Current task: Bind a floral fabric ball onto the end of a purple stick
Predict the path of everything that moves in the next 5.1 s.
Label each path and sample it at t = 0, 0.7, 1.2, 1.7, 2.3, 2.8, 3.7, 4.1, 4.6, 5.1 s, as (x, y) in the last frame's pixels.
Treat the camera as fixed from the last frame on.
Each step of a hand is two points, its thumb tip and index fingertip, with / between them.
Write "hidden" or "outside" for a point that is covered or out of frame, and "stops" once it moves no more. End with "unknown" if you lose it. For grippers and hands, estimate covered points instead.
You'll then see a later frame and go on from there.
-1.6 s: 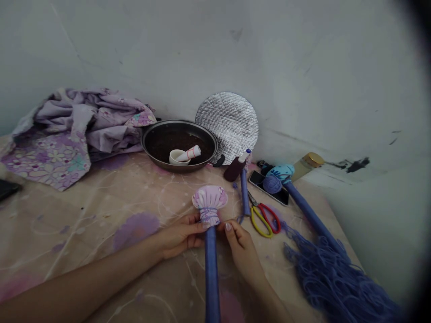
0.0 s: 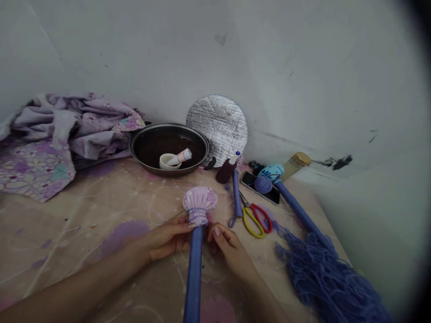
right hand: (214, 228)/(210, 242) (217, 237)/(216, 240) (219, 236)/(217, 242) (216, 245)/(217, 248) (217, 232)/(220, 238) (217, 230)/(220, 236) (210, 235)/(212, 241) (211, 235)/(212, 236) (219, 240)/(215, 246) (212, 237)/(205, 241)

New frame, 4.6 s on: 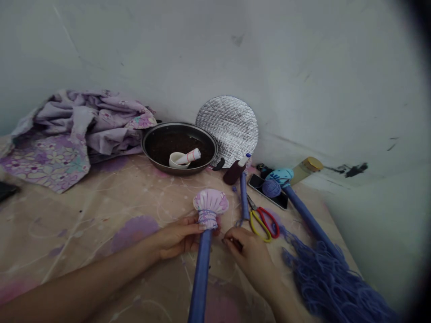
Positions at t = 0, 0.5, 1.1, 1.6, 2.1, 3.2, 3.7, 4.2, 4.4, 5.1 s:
right hand: (226, 241)/(223, 247) (220, 238)/(213, 242) (220, 240)/(213, 244) (218, 238)/(213, 242) (222, 241)/(215, 242) (219, 238)/(212, 240) (219, 236)/(214, 240) (220, 237)/(213, 239) (220, 235)/(214, 238) (219, 234)/(214, 236)

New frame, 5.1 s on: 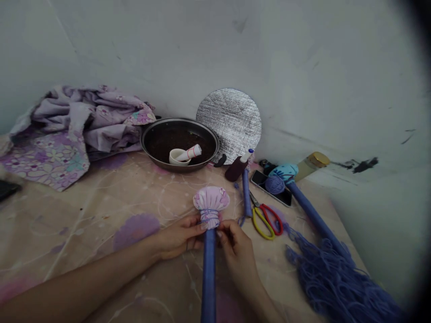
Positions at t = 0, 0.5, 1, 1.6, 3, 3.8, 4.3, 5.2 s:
right hand: (220, 231)/(215, 234) (221, 233)/(215, 236) (221, 236)/(214, 237) (221, 230)/(215, 231) (221, 231)/(217, 237) (213, 222)/(211, 228) (211, 210)/(208, 215) (211, 197)/(209, 202)

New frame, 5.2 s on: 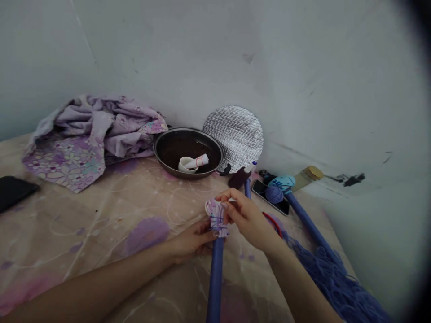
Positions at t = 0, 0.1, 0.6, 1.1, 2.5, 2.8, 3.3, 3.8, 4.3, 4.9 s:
right hand: (223, 204)/(222, 209) (222, 202)/(222, 206) (217, 201)/(220, 206) (237, 237)/(236, 242) (234, 246)/(223, 247) (234, 247)/(225, 251) (233, 247)/(224, 250) (233, 246)/(224, 249) (232, 243)/(223, 245) (233, 245)/(226, 248)

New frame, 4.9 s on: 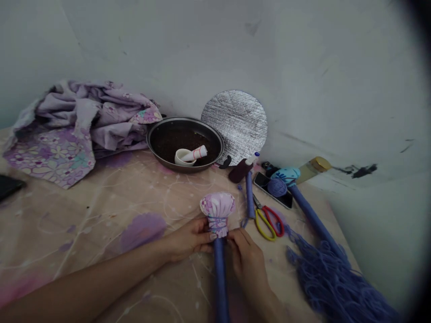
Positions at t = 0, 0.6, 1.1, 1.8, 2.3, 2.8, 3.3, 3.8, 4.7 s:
right hand: (233, 240)/(224, 244) (232, 241)/(224, 242) (236, 242)/(228, 245) (230, 236)/(225, 242) (232, 239)/(227, 242) (231, 236)/(227, 240) (219, 230)/(217, 236) (217, 226)/(211, 228) (204, 208)/(203, 214)

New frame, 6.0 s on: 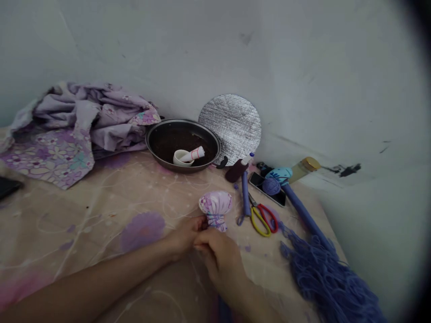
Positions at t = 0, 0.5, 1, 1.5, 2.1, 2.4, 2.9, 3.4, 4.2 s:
left hand: (219, 235)/(223, 225) (220, 230)/(219, 225) (216, 224)/(222, 219) (217, 225)/(218, 217) (217, 225)/(219, 216) (217, 225)/(218, 217) (218, 229)/(220, 218) stops
right hand: (204, 242)/(197, 249) (222, 210)/(222, 216) (238, 233)/(235, 233) (234, 241)/(223, 241) (232, 238)/(223, 238) (231, 233)/(222, 237) (232, 233)/(223, 237) (231, 232)/(227, 230) (231, 233)/(227, 233)

